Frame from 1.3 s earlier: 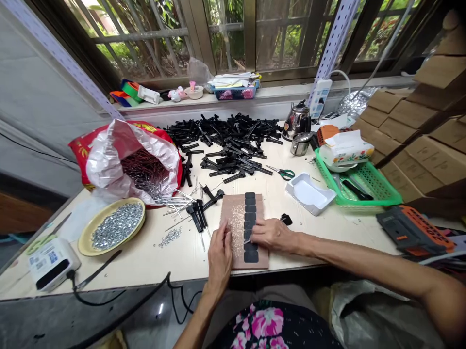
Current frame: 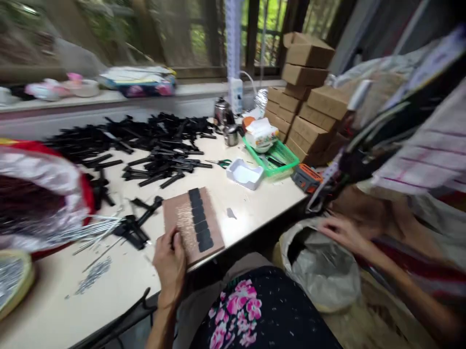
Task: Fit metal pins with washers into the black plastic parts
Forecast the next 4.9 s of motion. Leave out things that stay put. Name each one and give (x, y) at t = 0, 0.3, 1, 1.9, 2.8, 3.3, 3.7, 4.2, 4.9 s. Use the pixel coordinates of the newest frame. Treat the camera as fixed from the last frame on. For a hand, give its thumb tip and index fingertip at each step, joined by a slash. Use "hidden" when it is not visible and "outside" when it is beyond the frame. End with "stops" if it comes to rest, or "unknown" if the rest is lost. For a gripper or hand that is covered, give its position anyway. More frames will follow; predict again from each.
black plastic part with metal pin: (129, 236) (129, 236) hidden (151, 235) (180, 234) (192, 230) (200, 225) (209, 219) (214, 214)
left hand: (183, 231)/(184, 224) (163, 259)/(169, 245) (46, 328)/(57, 310) (73, 290)/(89, 282) (114, 263)/(123, 260) (122, 260)/(131, 256) (132, 256)/(140, 254) (155, 238)/(161, 237) (163, 230)/(171, 231)

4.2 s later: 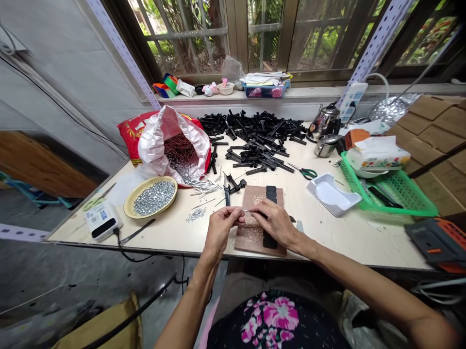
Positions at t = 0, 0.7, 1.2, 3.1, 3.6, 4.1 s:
black plastic part with metal pin: (280, 216) (285, 214) (305, 194) hidden hidden hidden
black plastic part with metal pin: (227, 196) (227, 196) (227, 196) (227, 196) (236, 195) (249, 205)
left hand: (243, 209)/(243, 210) (248, 206)/(250, 209) (254, 216)/(254, 211) (190, 218)/(192, 216) (202, 210)/(206, 212) (207, 201)/(209, 204)
right hand: (255, 213)/(249, 212) (260, 209)/(257, 209) (279, 189)/(280, 191) (232, 216)/(231, 221) (223, 198)/(214, 198) (225, 206)/(216, 203)

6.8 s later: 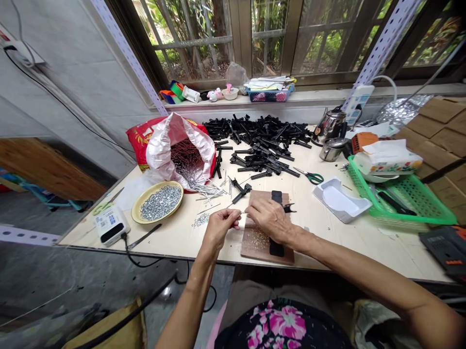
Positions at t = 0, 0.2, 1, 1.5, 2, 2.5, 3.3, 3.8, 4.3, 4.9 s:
black plastic part with metal pin: (277, 209) (279, 215) (283, 217) (286, 223) (314, 202) (310, 208) (311, 219) (311, 228) (320, 231) (315, 208)
left hand: (242, 211)/(241, 217) (242, 209)/(244, 211) (244, 210)/(244, 220) (247, 210)/(247, 220) (256, 210)/(257, 202) (254, 214)/(255, 207) (260, 215)/(260, 211) (283, 217)/(280, 222) (281, 220)/(277, 223) (257, 216)/(250, 206)
right hand: (250, 213)/(251, 216) (251, 212)/(251, 214) (253, 214)/(254, 216) (256, 213)/(258, 219) (286, 197)/(284, 198) (284, 208)/(282, 213) (285, 214)/(281, 213) (290, 222)/(287, 222) (292, 227)/(292, 227) (292, 215)/(291, 219)

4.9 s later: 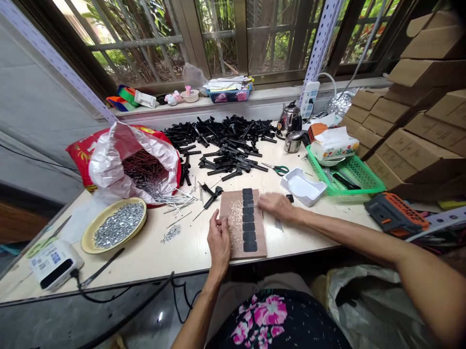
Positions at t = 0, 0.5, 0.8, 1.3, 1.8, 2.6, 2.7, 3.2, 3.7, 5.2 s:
black plastic part with metal pin: (282, 201) (281, 214) (280, 215) (273, 221) (245, 228) (226, 244) (223, 244) (217, 245) (235, 217) (228, 236)
green-handled scissors: (277, 169) (277, 169) (277, 169) (277, 169) (277, 169) (277, 169) (277, 169) (277, 169) (277, 169) (254, 207)
left hand: (225, 219)/(219, 210) (225, 219)/(227, 215) (237, 213)/(241, 212) (232, 216)/(236, 221) (238, 214)/(241, 211) (233, 213)/(243, 216) (237, 215)/(243, 215) (241, 215)/(243, 214) (226, 200)/(228, 199) (237, 203)/(239, 203)
right hand: (260, 211)/(261, 215) (259, 217)/(261, 220) (256, 216)/(256, 217) (248, 220)/(247, 223) (241, 217)/(241, 223) (241, 207)/(234, 207) (243, 207)/(240, 210) (243, 209)/(241, 211) (233, 222)/(230, 219) (262, 211)/(249, 198)

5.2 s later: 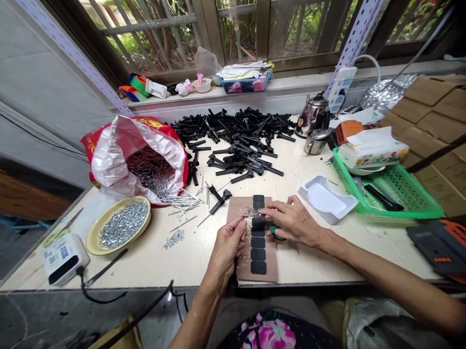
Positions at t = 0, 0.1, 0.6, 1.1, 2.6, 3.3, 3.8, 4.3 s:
black plastic part with metal pin: (234, 260) (236, 264) (240, 269) (242, 269) (256, 263) (262, 273) (277, 244) (311, 246)
green-handled scissors: (267, 223) (267, 225) (271, 229) (273, 229) (298, 218) stops
left hand: (248, 221)/(250, 216) (250, 224)/(252, 218) (256, 225)/(252, 218) (260, 226)/(256, 223) (267, 240)/(267, 228) (266, 232)/(266, 231) (259, 230)/(265, 230) (256, 247)/(262, 238)
right hand: (276, 228)/(261, 212) (276, 232)/(260, 216) (281, 235)/(265, 221) (283, 232)/(268, 220) (273, 229)/(268, 229) (276, 224)/(277, 234) (273, 252)/(262, 232) (295, 238)/(284, 232)

